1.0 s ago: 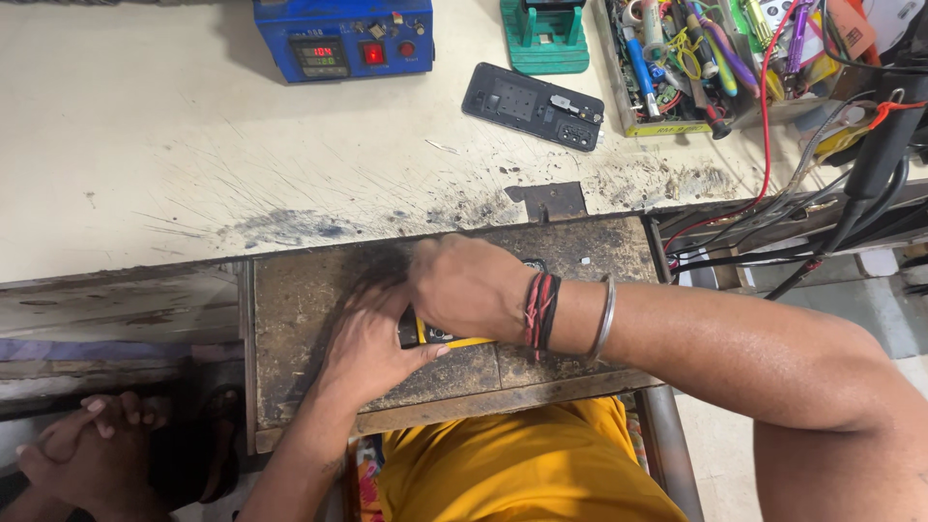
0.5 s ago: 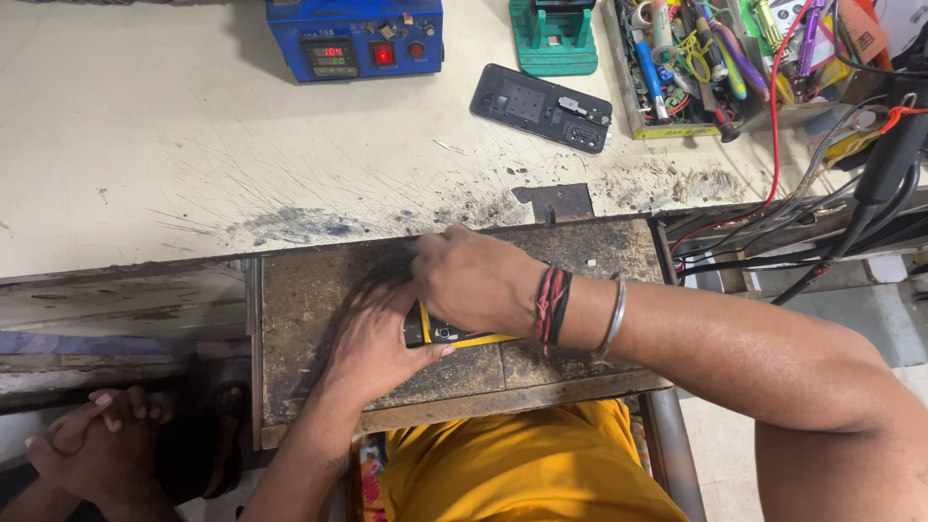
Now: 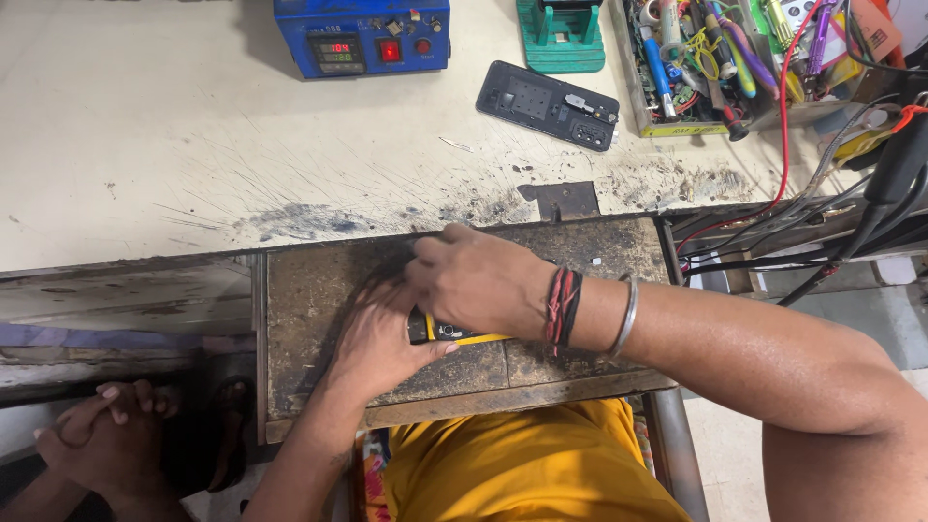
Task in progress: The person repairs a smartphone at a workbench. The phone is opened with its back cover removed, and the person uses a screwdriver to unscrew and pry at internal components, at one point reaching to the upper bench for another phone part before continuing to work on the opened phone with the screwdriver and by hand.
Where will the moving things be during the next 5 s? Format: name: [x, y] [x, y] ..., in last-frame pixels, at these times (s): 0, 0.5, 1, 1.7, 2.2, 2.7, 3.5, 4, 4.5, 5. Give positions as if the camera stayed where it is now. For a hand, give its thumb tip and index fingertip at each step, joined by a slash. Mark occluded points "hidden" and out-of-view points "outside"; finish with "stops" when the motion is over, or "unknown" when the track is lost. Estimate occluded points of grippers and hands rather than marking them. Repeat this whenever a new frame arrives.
right hand: [452, 306]/[456, 293] [455, 304]/[449, 288] [461, 303]/[452, 291] [472, 292]/[461, 279] [494, 277]/[469, 269] [488, 279]/[477, 270] [450, 296]/[448, 283] [463, 294]/[442, 279] [463, 288]/[444, 275] [462, 283]/[454, 267]

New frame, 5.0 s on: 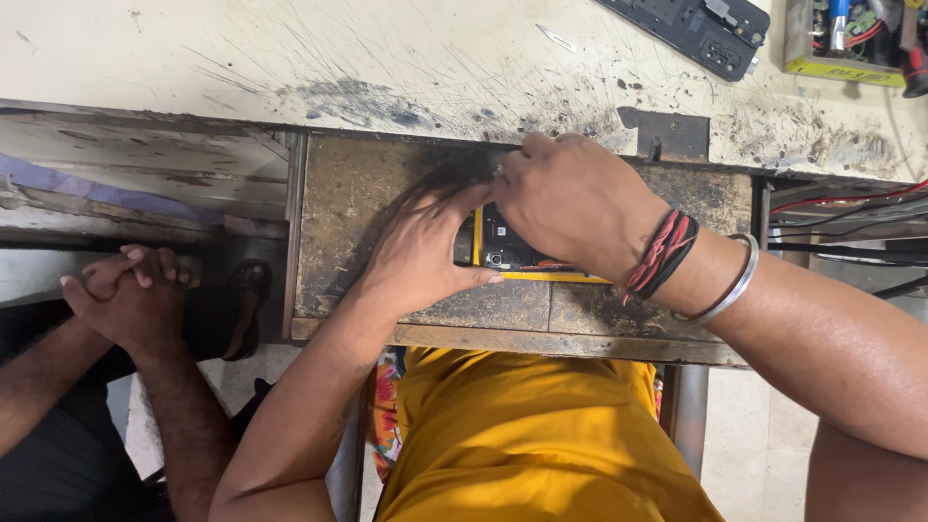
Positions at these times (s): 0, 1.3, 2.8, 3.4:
small metal precision screwdriver: hidden [649, 223] [670, 243] [670, 243]
left hand: [492, 284]/[488, 187] [492, 286]/[493, 186] [503, 279]/[503, 192] [506, 279]/[506, 191]
right hand: [521, 212]/[514, 191] [631, 261]/[641, 233] [586, 282]/[534, 251] [593, 275]/[536, 248]

